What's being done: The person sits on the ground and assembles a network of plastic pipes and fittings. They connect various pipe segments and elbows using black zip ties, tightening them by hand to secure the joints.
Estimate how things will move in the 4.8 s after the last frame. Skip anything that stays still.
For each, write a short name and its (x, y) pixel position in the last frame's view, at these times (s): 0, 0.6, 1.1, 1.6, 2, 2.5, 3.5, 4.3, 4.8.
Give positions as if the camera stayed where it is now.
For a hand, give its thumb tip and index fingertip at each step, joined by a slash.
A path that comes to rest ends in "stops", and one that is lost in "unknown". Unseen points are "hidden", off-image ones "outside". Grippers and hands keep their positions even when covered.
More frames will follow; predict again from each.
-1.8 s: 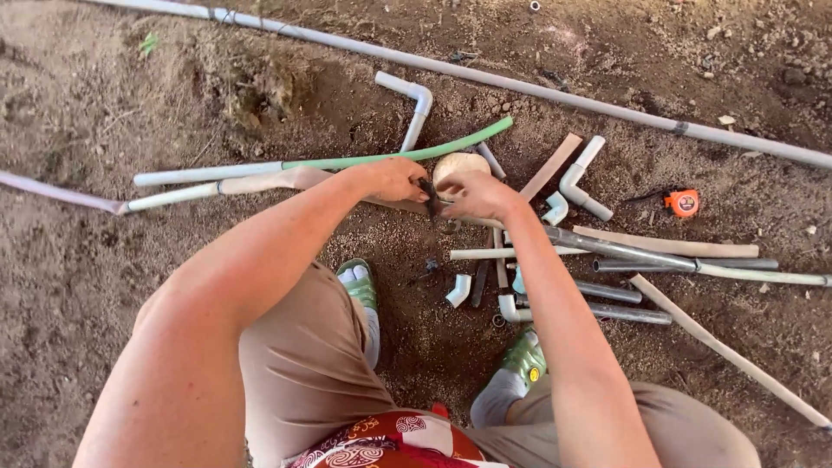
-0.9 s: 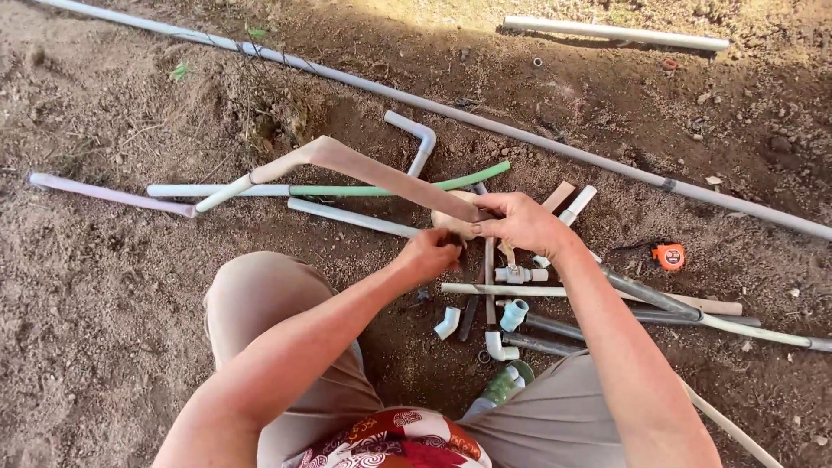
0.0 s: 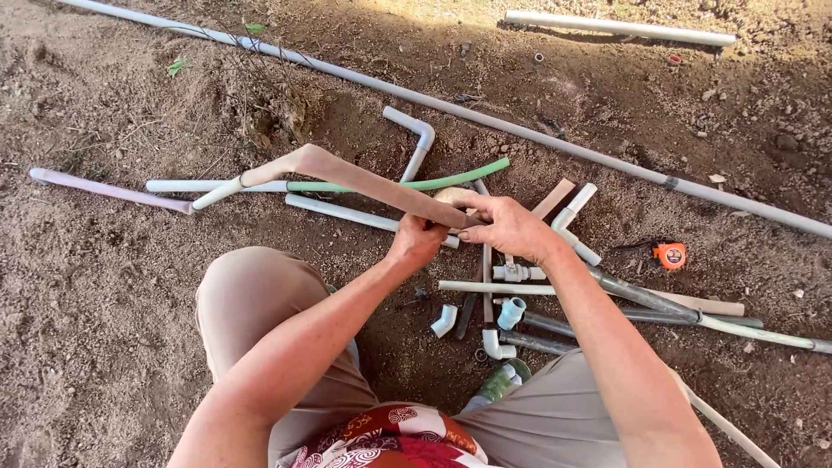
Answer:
long jointed pipe with tan hose section: (390, 192) (397, 184) (392, 190) (383, 193) (377, 182) (377, 188) (366, 176) (397, 177) (400, 175)
black rubber tie strip: (430, 224) (450, 236) (452, 235) (470, 223) (465, 211) (461, 216) (454, 215) stops
left hand: (449, 220)/(451, 221) (453, 251)/(453, 253) (461, 240)/(458, 256) (486, 196)/(479, 217) (481, 187)/(473, 202) (458, 193)/(446, 194) (462, 183)/(449, 190) (445, 224)/(445, 226) (436, 243)/(434, 246)
right hand: (459, 236)/(451, 198) (462, 230)/(449, 202) (461, 232)/(446, 207) (461, 234)/(456, 223) (457, 235)/(460, 228) (461, 230)/(459, 221) (448, 226)/(447, 204) (453, 222)/(450, 194) (465, 224)/(455, 198)

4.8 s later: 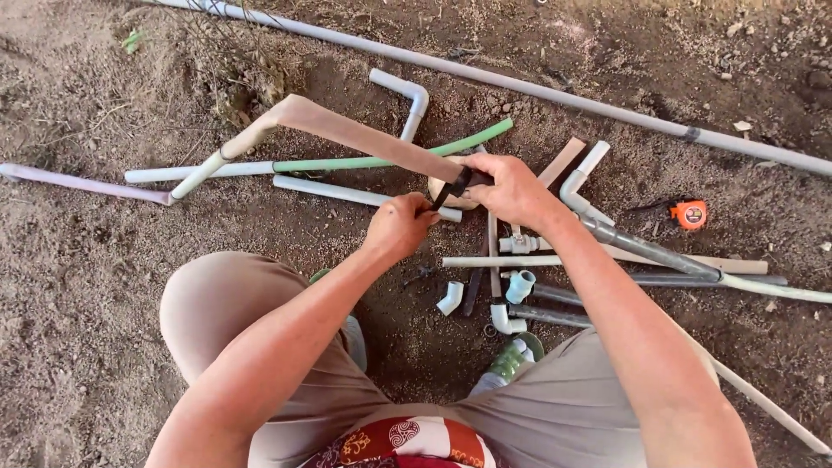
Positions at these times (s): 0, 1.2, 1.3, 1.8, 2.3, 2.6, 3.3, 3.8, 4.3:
long jointed pipe with tan hose section: (387, 148) (389, 152) (390, 147) (389, 161) (389, 161) (387, 160) (380, 167) (375, 172) (381, 166)
black rubber tie strip: (451, 189) (459, 183) (461, 177) (458, 187) (453, 195) (455, 197) (468, 199) (478, 200) (467, 181)
left hand: (434, 220)/(432, 223) (457, 201)/(437, 158) (461, 199)/(449, 172) (456, 201)/(447, 196) (450, 216)/(448, 216) (455, 222)/(452, 221) (475, 182)/(471, 201) (477, 177)/(481, 194) (488, 186)/(472, 185)
right hand: (464, 200)/(452, 170) (467, 198)/(451, 168) (465, 199)/(449, 170) (453, 210)/(444, 177) (456, 190)/(446, 169) (458, 196)/(449, 174) (458, 205)/(451, 199) (461, 209)/(460, 211) (463, 173)/(457, 184)

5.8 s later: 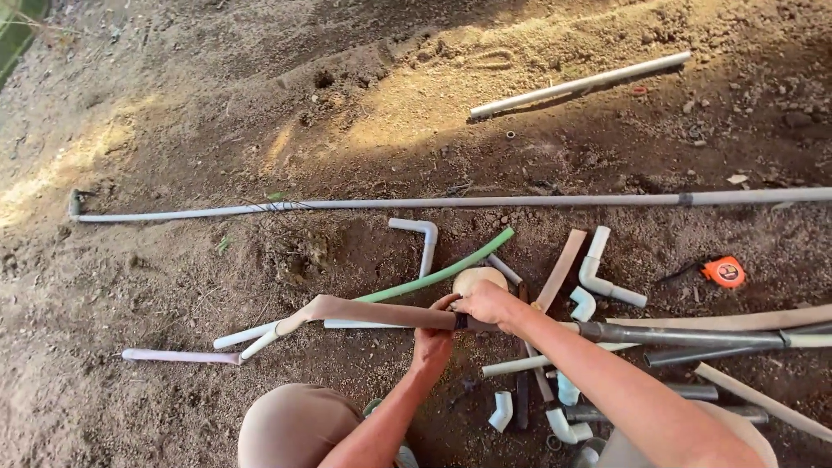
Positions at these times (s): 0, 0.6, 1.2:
left hand: (462, 320)/(466, 295) (454, 321)/(461, 309) (465, 328)/(459, 343)
right hand: (450, 309)/(459, 317) (456, 311)/(460, 315) (466, 323)/(458, 300)

